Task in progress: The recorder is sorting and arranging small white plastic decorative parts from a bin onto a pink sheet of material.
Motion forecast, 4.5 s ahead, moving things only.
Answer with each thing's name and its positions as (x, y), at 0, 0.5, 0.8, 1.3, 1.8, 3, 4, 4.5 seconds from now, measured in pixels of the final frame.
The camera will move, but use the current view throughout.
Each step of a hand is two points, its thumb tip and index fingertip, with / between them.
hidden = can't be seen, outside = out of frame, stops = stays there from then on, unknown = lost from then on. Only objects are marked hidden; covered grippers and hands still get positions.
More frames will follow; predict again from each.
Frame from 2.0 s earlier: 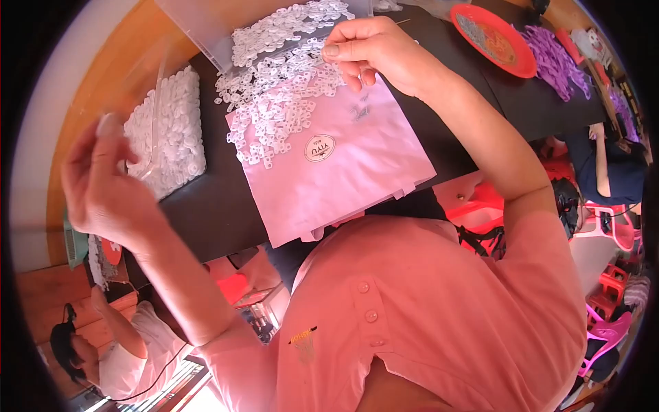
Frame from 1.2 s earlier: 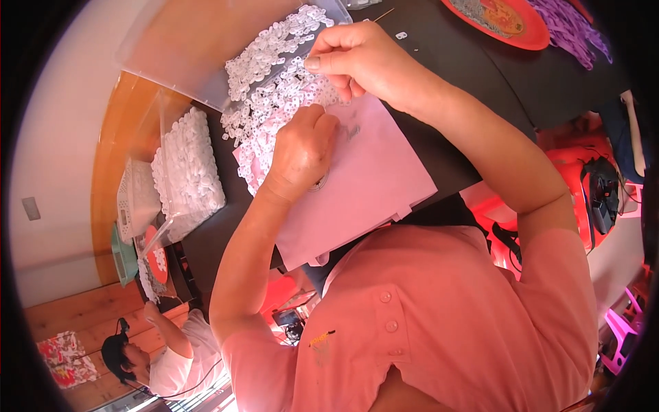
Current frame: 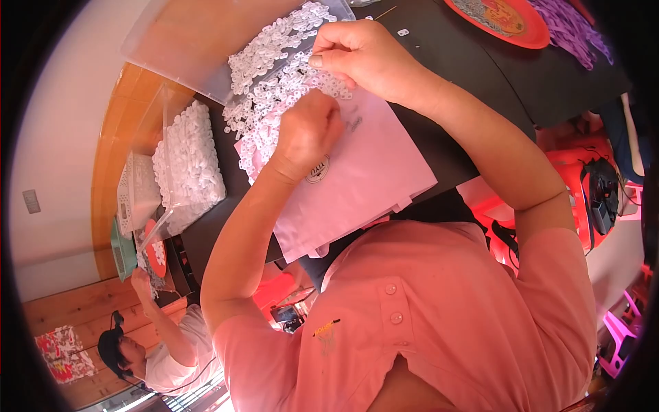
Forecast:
small white plastic buckle: hidden (301, 82) hidden hidden hidden (293, 108) stops
left hand: (334, 113)/(333, 110) (292, 85)/(303, 89) (300, 112)/(292, 106) (315, 130)/(306, 127) (310, 117)/(305, 113) (295, 112)/(295, 106) (288, 112)/(288, 108) (289, 114)/(288, 111)
right hand: (313, 61)/(322, 65) (312, 81)/(299, 77) (312, 83)/(312, 81) (315, 91)/(313, 89) (314, 90)/(316, 88) (295, 98)/(296, 101) (300, 102)/(299, 99) (306, 103)/(299, 103)

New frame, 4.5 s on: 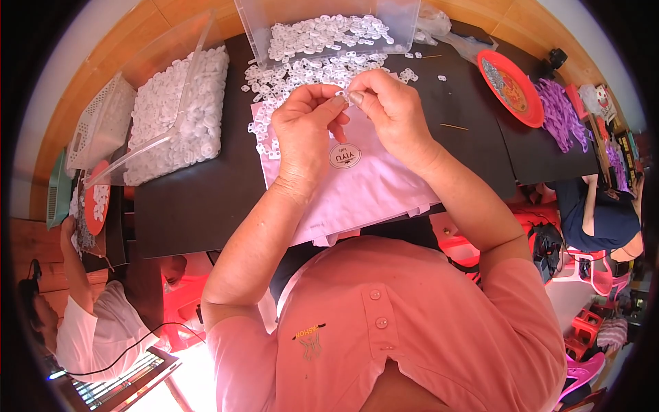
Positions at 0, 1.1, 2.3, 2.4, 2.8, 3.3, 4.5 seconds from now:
left hand: (341, 97)/(339, 94) (339, 99)/(346, 99) (340, 99)/(340, 96) (338, 100)/(336, 97) (339, 92)/(342, 88) (343, 98)/(342, 81) (337, 96)/(338, 87)

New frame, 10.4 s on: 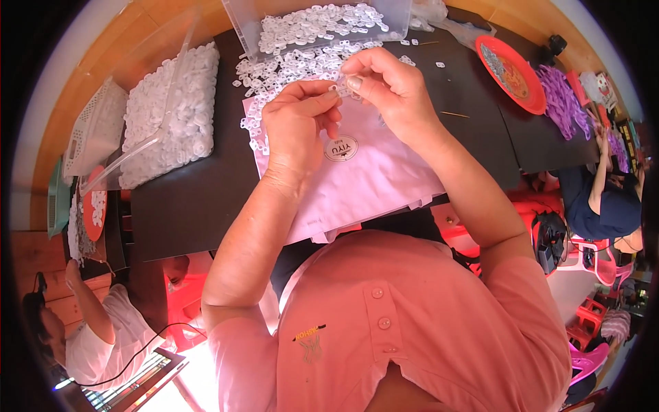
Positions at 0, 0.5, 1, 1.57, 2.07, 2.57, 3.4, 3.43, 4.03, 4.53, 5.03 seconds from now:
small white plastic buckle: (334, 89) (341, 86) (337, 88) (341, 91) (366, 93) (375, 116) hidden hidden hidden (312, 70) (327, 79)
small white fabric strap: hidden hidden hidden hidden hidden hidden (313, 87) (308, 98) (294, 116) (334, 68) (335, 80)
left hand: (330, 91)/(331, 87) (336, 90)/(338, 89) (336, 92)/(336, 96) (340, 92)/(342, 95) (367, 99)/(365, 104) (373, 119)/(371, 121) (274, 70)/(279, 69) (270, 70)/(275, 68) (275, 74)/(283, 73) (310, 73)/(314, 75) (324, 84)/(328, 87)
right hand: (352, 81)/(350, 73) (360, 86)/(357, 82) (349, 93)/(350, 92) (359, 91)/(352, 86) (383, 62)/(380, 63) (321, 40)/(318, 37) (323, 87)/(316, 80) (318, 101)/(310, 94) (293, 123)/(291, 116) (338, 64)/(336, 64) (335, 76)/(337, 78)

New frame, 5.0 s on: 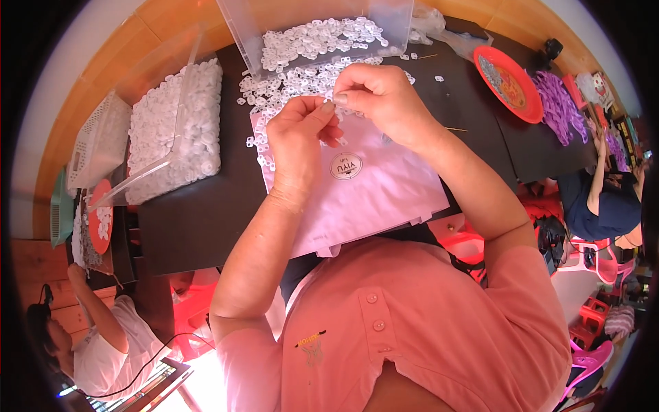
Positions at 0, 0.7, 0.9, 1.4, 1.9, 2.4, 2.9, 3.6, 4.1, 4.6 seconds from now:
small white plastic buckle: (329, 99) (329, 96) (330, 99) (331, 96) (336, 99) (335, 99) (344, 107) (341, 129) (340, 121) (204, 102)
small white fabric strap: (338, 100) (345, 88) (346, 87) (337, 94) (339, 93) (337, 98) (345, 111) (342, 133) (341, 125) (200, 107)
left hand: (327, 104)/(330, 107) (325, 102)/(330, 106) (327, 101)/(330, 105) (330, 102)/(331, 106) (339, 109)/(334, 90) (339, 108)/(334, 89) (357, 122)/(342, 96) (368, 149)/(344, 119) (358, 135)/(333, 107) (228, 99)/(192, 87)
right hand: (337, 97)/(339, 99) (350, 84)/(342, 79) (350, 82)/(342, 77) (343, 88)/(334, 86) (344, 93)/(335, 81) (344, 96)/(345, 104) (347, 100)/(354, 112) (348, 123)/(358, 135) (347, 109)/(348, 124) (367, 54)/(361, 69)

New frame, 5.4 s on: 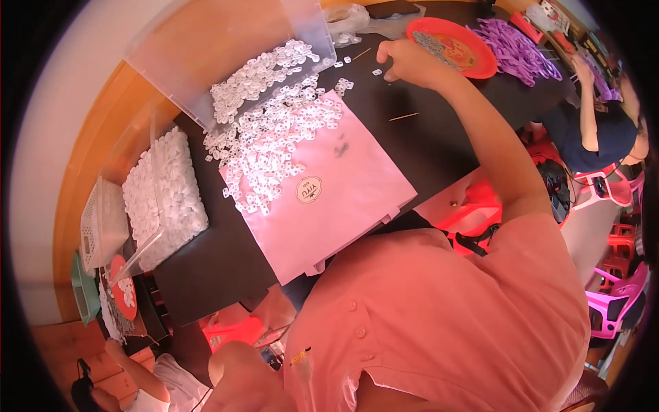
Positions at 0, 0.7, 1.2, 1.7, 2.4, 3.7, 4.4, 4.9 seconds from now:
left hand: outside (291, 235)/(281, 229) (292, 247)/(290, 242) (243, 236)/(241, 232) (228, 192)/(223, 189) (223, 195)/(221, 191) (240, 186)/(234, 181) (237, 172)/(234, 177)
right hand: (383, 72)/(378, 56) (339, 87)/(339, 84) (341, 93)/(339, 88) (342, 94)/(342, 86) (348, 99)/(348, 92) (349, 97)/(346, 93) (348, 96)/(346, 91) (345, 100)/(345, 95)

